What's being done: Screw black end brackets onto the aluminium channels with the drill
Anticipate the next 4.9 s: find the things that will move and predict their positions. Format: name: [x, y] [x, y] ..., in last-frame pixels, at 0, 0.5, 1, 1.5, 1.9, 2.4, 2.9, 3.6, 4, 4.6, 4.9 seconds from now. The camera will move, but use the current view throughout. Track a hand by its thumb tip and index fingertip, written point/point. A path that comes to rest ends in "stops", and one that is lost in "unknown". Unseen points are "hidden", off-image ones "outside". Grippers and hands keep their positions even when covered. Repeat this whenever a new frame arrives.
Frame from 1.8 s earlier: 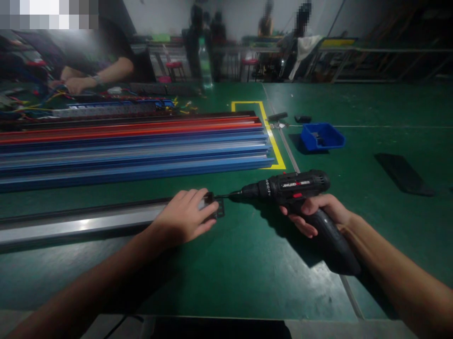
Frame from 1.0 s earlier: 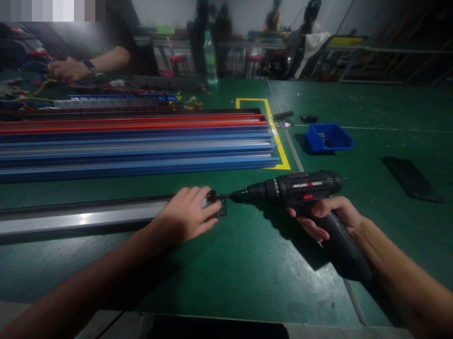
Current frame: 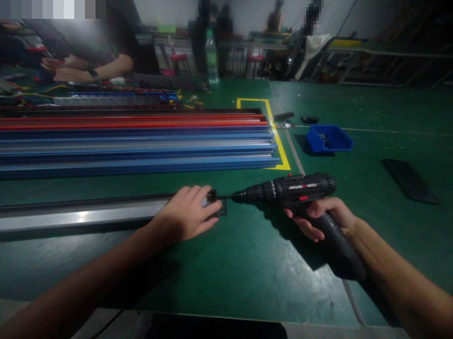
black cordless drill: [304, 194] [318, 191] [317, 196] [314, 196] [312, 198] [320, 190] [315, 183] [308, 190] [307, 191] [302, 192] [303, 192]
left hand: [214, 217]/[218, 204] [211, 211]/[212, 184] [203, 200]/[212, 197] [204, 199]/[208, 200] [204, 198]/[207, 201] [206, 200]/[209, 186] [217, 217]/[218, 193] stops
right hand: [313, 215]/[290, 215] [325, 215]/[299, 212] [324, 222]/[297, 220] [322, 222]/[295, 220] [320, 224]/[293, 222] [328, 215]/[299, 213] [320, 202]/[296, 202] [316, 209]/[293, 210] [315, 210]/[292, 210] [311, 209]/[288, 211] [310, 209]/[291, 215]

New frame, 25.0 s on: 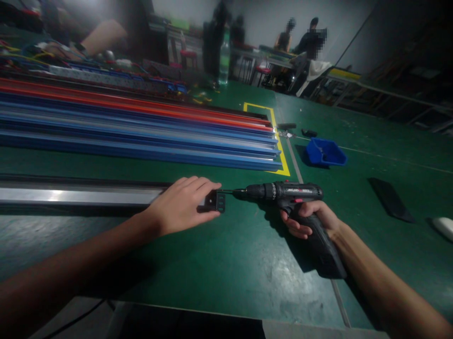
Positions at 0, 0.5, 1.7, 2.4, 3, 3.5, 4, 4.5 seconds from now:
left hand: [217, 212]/[219, 187] [217, 212]/[219, 187] [217, 212]/[218, 187] [217, 212]/[219, 187] [217, 212]/[219, 187] [217, 212]/[219, 187] [219, 211]/[211, 187] [219, 211]/[209, 190]

